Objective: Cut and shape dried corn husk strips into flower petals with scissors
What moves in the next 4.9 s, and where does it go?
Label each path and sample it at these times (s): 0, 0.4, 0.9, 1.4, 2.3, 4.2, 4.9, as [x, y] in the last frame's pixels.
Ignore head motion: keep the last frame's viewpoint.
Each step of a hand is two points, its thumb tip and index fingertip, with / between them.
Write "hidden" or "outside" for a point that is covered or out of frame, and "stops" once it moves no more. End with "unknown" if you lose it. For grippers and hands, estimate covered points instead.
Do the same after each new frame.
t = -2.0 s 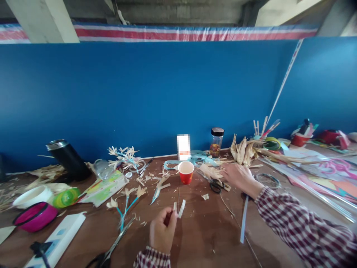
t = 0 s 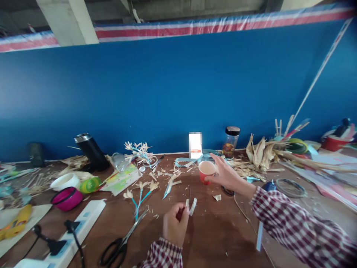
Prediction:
small corn husk strip: [187, 204] [175, 212] [187, 210] [204, 221] [206, 225] [204, 219] [204, 219]
left hand: [188, 207]/[190, 210] [185, 205]/[186, 205] [189, 207]/[188, 209] [202, 222]/[204, 226] [206, 226]/[204, 233] [203, 222]/[204, 227] [203, 223]/[205, 227]
right hand: [206, 176]/[210, 153] [193, 194]/[190, 182] [190, 205]/[190, 209] [210, 220]/[209, 226] [214, 232]/[212, 235] [230, 153]/[232, 153] [203, 174]/[202, 157]

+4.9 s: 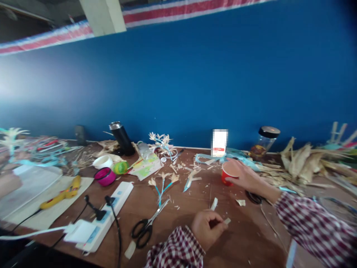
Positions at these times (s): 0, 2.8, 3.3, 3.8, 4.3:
light blue ribbon: [240, 157] [240, 157] [240, 157] [246, 153] [247, 152]
right hand: [227, 175]/[227, 158] [289, 168]/[290, 163] [267, 169]/[267, 163] [277, 164]/[276, 159] [276, 164]/[275, 159]

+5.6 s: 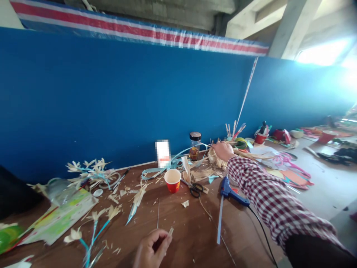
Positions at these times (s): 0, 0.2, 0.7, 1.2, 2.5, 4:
small corn husk strip: [170, 233] [170, 233] [170, 232] [171, 233] [162, 209] [168, 214]
thin wooden stick: [209, 146] [209, 147] [217, 144] [228, 136] [180, 206] [184, 215]
light blue ribbon: [186, 152] [187, 154] [190, 167] stops
left hand: [171, 236]/[169, 245] [171, 236]/[170, 246] [171, 236]/[170, 245] [172, 236]/[170, 244] [166, 210]/[166, 215] [170, 216]/[169, 222]
right hand: [212, 151]/[212, 147] [215, 152]/[215, 148] [219, 148]/[219, 146] [221, 142]/[222, 140] [178, 206]/[176, 209] [175, 216]/[175, 218]

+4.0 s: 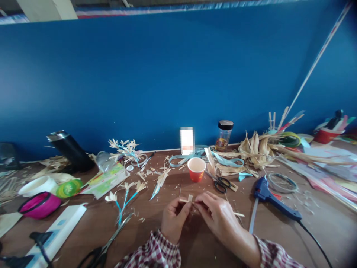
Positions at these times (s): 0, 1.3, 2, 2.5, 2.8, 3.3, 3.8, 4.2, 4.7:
small corn husk strip: [190, 199] [192, 205] [192, 206] [193, 206] [193, 203] [193, 204] [192, 205] stops
right hand: [197, 204]/[197, 206] [198, 205]/[189, 199] [196, 206]/[191, 205] [197, 205]/[191, 201] [197, 205]/[192, 200] [197, 205]/[192, 202] [197, 204]/[195, 207] [198, 204]/[193, 196] [197, 205]/[194, 208]

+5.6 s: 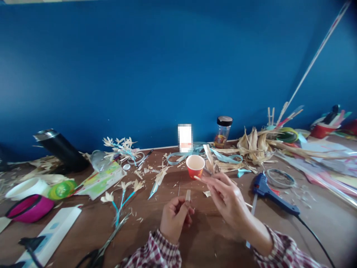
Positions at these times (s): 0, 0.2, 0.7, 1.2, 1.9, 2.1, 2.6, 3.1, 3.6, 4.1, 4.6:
small corn husk strip: [188, 197] [190, 196] [194, 205] [193, 199] [197, 207] [192, 199] [192, 205] [196, 208] [206, 221] [194, 209] [198, 205]
thin wooden stick: [220, 191] [210, 205] [214, 210] [212, 205] [231, 190] [217, 200] [206, 210] [208, 209] [226, 192] [208, 211] [213, 205]
left hand: [192, 198]/[191, 202] [193, 202]/[192, 206] [198, 205]/[197, 214] [195, 202]/[194, 206] [198, 209]/[197, 215] [195, 204]/[193, 210] [197, 205]/[195, 213] [199, 210]/[200, 217] [203, 216]/[204, 222] [200, 207]/[197, 212] [199, 208]/[199, 220]
right hand: [211, 186]/[201, 179] [203, 199]/[196, 184] [198, 205]/[191, 205] [203, 197]/[196, 182] [214, 182]/[208, 181] [207, 193]/[200, 192] [202, 205]/[197, 190] [199, 204]/[196, 212] [213, 184]/[208, 187] [199, 207]/[194, 203] [203, 200]/[200, 208]

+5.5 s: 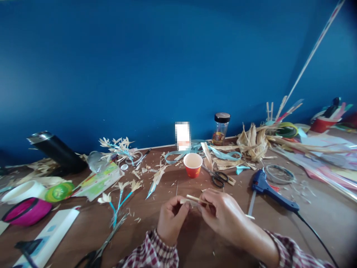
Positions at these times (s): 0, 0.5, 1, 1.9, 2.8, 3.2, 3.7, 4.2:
small corn husk strip: [192, 205] [179, 196] [193, 206] [187, 194] [195, 202] [188, 197] [195, 203] [195, 200]
thin wooden stick: [215, 205] [211, 203] [210, 210] [208, 201] [213, 203] [209, 201] [211, 203] [215, 201]
left hand: [190, 202]/[190, 210] [189, 198]/[189, 199] [197, 206]/[195, 209] [190, 199]/[188, 204] [195, 209]/[194, 217] [189, 200]/[189, 206] [198, 210]/[195, 218] [192, 206]/[193, 204]
right hand: [203, 206]/[204, 210] [200, 200]/[203, 209] [197, 206]/[195, 205] [202, 198]/[193, 189] [204, 196]/[195, 194] [202, 198]/[196, 180] [202, 196]/[197, 201] [199, 200]/[196, 192]

